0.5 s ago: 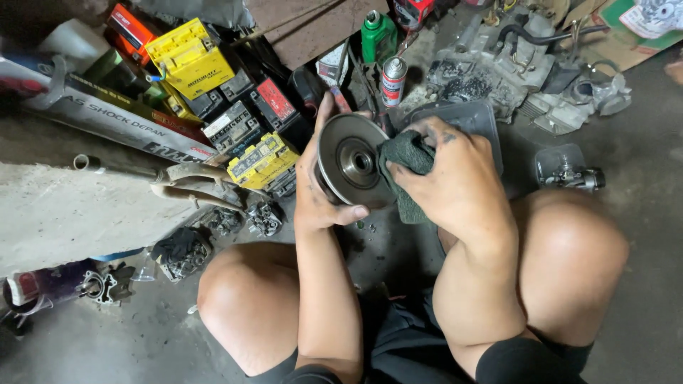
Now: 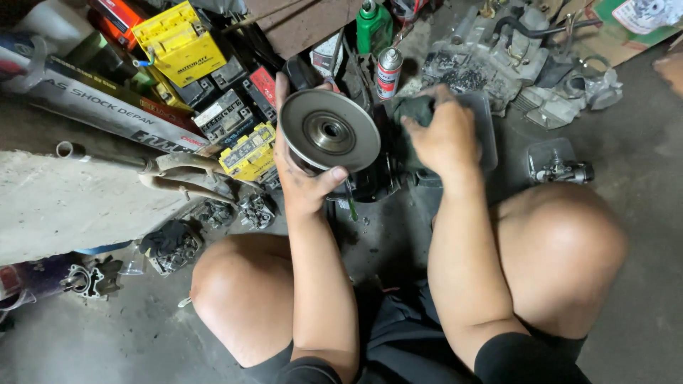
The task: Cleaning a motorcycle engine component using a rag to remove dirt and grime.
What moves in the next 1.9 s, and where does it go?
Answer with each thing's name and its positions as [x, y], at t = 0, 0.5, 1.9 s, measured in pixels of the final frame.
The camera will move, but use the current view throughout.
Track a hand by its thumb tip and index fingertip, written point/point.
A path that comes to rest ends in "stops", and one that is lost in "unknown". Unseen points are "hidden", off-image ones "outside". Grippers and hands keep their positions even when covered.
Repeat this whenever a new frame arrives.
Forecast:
round metal pulley with shaft: [329, 132] [309, 166] [325, 124]
left hand: [347, 168]/[282, 78] [301, 201]/[260, 95] [277, 156]/[304, 83]
right hand: [411, 124]/[422, 102] [381, 138]/[396, 121] [404, 114]/[394, 110]

